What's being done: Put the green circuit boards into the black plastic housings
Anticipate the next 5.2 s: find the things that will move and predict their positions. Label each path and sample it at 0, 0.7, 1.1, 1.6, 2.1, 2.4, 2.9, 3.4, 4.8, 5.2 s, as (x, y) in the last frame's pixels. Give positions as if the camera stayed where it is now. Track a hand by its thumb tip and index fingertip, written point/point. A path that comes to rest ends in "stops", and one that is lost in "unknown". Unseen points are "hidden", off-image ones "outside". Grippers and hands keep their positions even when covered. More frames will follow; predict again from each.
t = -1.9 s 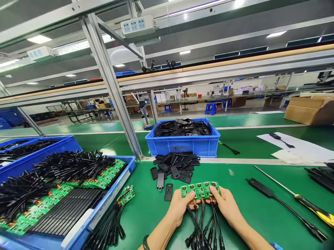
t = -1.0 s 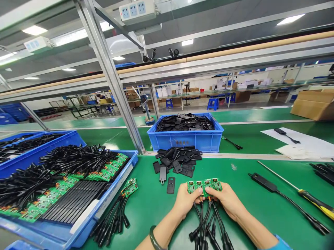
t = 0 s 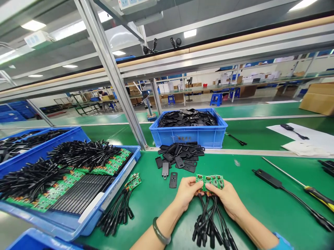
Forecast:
green circuit board with cables: (220, 182) (222, 180) (218, 185) (210, 189) (206, 178) (203, 183) (211, 171) (202, 178) (197, 182) (198, 182)
bunch of green circuit boards with cables: (206, 182) (206, 178) (187, 174) (124, 185) (138, 181) stops
black plastic housing base: (165, 169) (165, 169) (165, 169) (165, 169) (174, 166) (222, 217) (217, 215) (197, 182) stops
left hand: (206, 182)/(206, 184) (215, 190)/(208, 176) (196, 186)/(188, 169) (148, 176)/(146, 165) (176, 167)/(177, 161) (194, 185)/(199, 180) (221, 226)/(226, 207) (199, 178)/(199, 174) stops
right hand: (205, 184)/(206, 181) (210, 176)/(207, 175) (212, 177)/(207, 178) (210, 190)/(216, 187) (211, 185)/(215, 188) (208, 185)/(211, 188) (217, 173)/(218, 177) (209, 182)/(210, 185) (204, 188)/(207, 192) (204, 186)/(209, 191)

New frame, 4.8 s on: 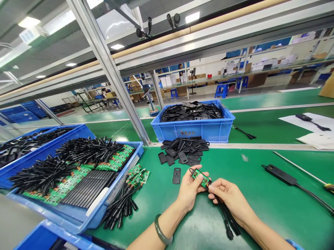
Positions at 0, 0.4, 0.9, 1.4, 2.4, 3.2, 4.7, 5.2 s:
green circuit board with cables: (201, 178) (202, 178) (200, 179) (199, 179) (206, 186) (205, 184) (192, 172) (197, 174)
black plastic housing base: (200, 178) (200, 178) (198, 179) (198, 179) (205, 186) (204, 184) (191, 172) (196, 173)
black plastic housing lid: (176, 176) (176, 176) (176, 176) (176, 176) (176, 176) (176, 176) (210, 179) (207, 175)
left hand: (203, 174)/(200, 167) (203, 174)/(202, 170) (201, 173)/(200, 171) (200, 173)/(198, 170) (211, 188)/(212, 192) (210, 186)/(211, 188) (201, 176)/(199, 168) (209, 182)/(203, 171)
right hand: (208, 185)/(212, 189) (209, 183)/(214, 188) (206, 185)/(209, 194) (206, 191)/(211, 202) (214, 186)/(208, 184) (214, 178)/(214, 183) (209, 183)/(213, 177) (213, 177)/(209, 175)

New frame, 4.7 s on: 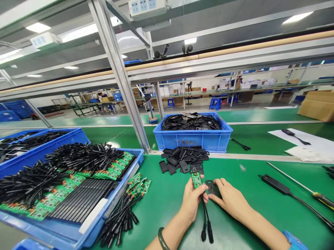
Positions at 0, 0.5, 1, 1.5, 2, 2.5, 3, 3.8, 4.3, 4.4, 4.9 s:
black plastic housing base: (197, 181) (201, 181) (209, 189) (212, 191) (214, 193) (243, 181) (262, 187) stops
black plastic housing lid: (212, 189) (210, 184) (213, 190) (212, 190) (214, 192) (243, 180) (262, 186) stops
green circuit board with cables: hidden hidden hidden hidden hidden hidden (138, 189) (213, 186) (211, 185) (211, 184) (209, 182)
black plastic housing base: hidden hidden hidden hidden hidden hidden hidden (190, 182) (205, 190) (207, 191) (207, 187)
left hand: (206, 184)/(203, 177) (213, 191)/(206, 181) (226, 212)/(218, 192) (225, 206)/(219, 194) (227, 204)/(221, 194) (215, 203)/(208, 176) (138, 200)/(142, 196) (192, 188)/(189, 177) (205, 180)/(210, 186) (210, 187)/(210, 183) (213, 191)/(205, 180)
right hand: (212, 193)/(214, 187) (216, 186)/(211, 185) (215, 188)/(211, 179) (216, 186)/(213, 181) (215, 184)/(214, 192) (248, 186)/(243, 179) (217, 198)/(211, 194) (219, 188)/(218, 187) (219, 187)/(217, 186) (218, 187)/(216, 186) (222, 188)/(217, 183)

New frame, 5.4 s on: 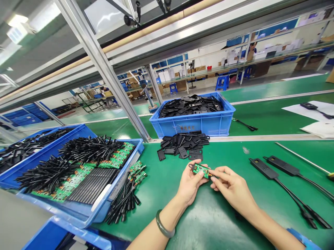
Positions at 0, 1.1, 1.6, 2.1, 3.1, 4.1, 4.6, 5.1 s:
green circuit board with cables: (201, 171) (199, 172) (199, 173) (199, 173) (206, 180) (201, 172) hidden hidden
black plastic housing base: (200, 172) (198, 172) (197, 173) (198, 173) (205, 181) (198, 172) (203, 175) (209, 178)
black plastic housing lid: (196, 157) (196, 157) (196, 157) (196, 157) (196, 157) (197, 154) (208, 175) (210, 177)
left hand: (205, 172)/(200, 162) (199, 168)/(197, 163) (201, 169)/(197, 166) (203, 169)/(201, 169) (210, 183)/(211, 186) (211, 177)/(206, 169) (221, 195)/(215, 174) (221, 190)/(218, 176)
right hand: (211, 177)/(206, 172) (207, 180)/(214, 190) (208, 180)/(211, 190) (205, 182)/(214, 193) (212, 176)/(213, 181) (206, 156)/(203, 156) (212, 172)/(213, 167) (216, 166)/(213, 171)

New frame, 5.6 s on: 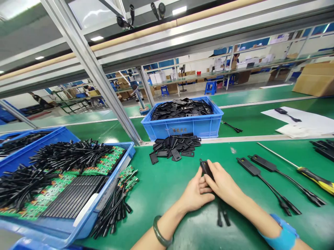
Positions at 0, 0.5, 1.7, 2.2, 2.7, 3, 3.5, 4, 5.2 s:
black plastic housing base: (206, 171) (239, 168) stops
black plastic housing lid: (207, 170) (239, 166) stops
green circuit board with cables: hidden hidden (198, 166) (194, 173) (194, 174) (193, 174) (193, 174) (191, 174) (199, 183)
black plastic housing base: hidden hidden (181, 161) (189, 172) (193, 174) (192, 174) (192, 174) (190, 175) (197, 182)
left hand: (217, 200)/(205, 165) (150, 180)/(154, 173) (180, 166)/(181, 157) (197, 178)/(194, 165) (196, 172)/(195, 167) (195, 169)/(193, 168) (195, 170)/(192, 168) (193, 170)/(190, 169) (202, 186)/(206, 186)
right hand: (207, 174)/(206, 162) (222, 171)/(218, 163) (208, 173)/(205, 172) (205, 178)/(206, 180) (203, 181)/(204, 181) (201, 182)/(202, 183) (201, 182)/(205, 190) (199, 179)/(203, 189) (203, 180)/(201, 180)

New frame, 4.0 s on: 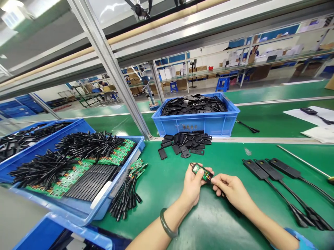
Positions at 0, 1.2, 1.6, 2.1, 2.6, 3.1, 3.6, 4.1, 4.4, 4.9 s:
green circuit board with cables: (201, 172) (209, 181) (210, 181) (205, 174) (201, 170) (209, 172) hidden hidden hidden hidden
black plastic housing base: (201, 173) (209, 181) (209, 181) (204, 174) (199, 170) (208, 174) (212, 179) (215, 172) (240, 168) (251, 173)
black plastic housing lid: hidden hidden hidden (197, 152) (200, 154) (215, 179) (214, 178) (216, 171) (240, 166) (251, 171)
left hand: (204, 168)/(201, 167) (212, 185)/(216, 185) (212, 187)/(216, 189) (215, 182)/(212, 172) (213, 176)/(206, 169) (223, 198)/(218, 177) (225, 192)/(221, 179) (228, 195)/(218, 166) (214, 186)/(209, 162) (133, 186)/(132, 180)
right hand: (211, 178)/(214, 189) (215, 179)/(212, 179) (214, 179)/(213, 183) (243, 145)/(242, 148) (207, 155)/(206, 157) (219, 170)/(218, 171) (218, 168)/(217, 167) (212, 173)/(213, 160) (245, 170)/(242, 167) (225, 175)/(222, 170)

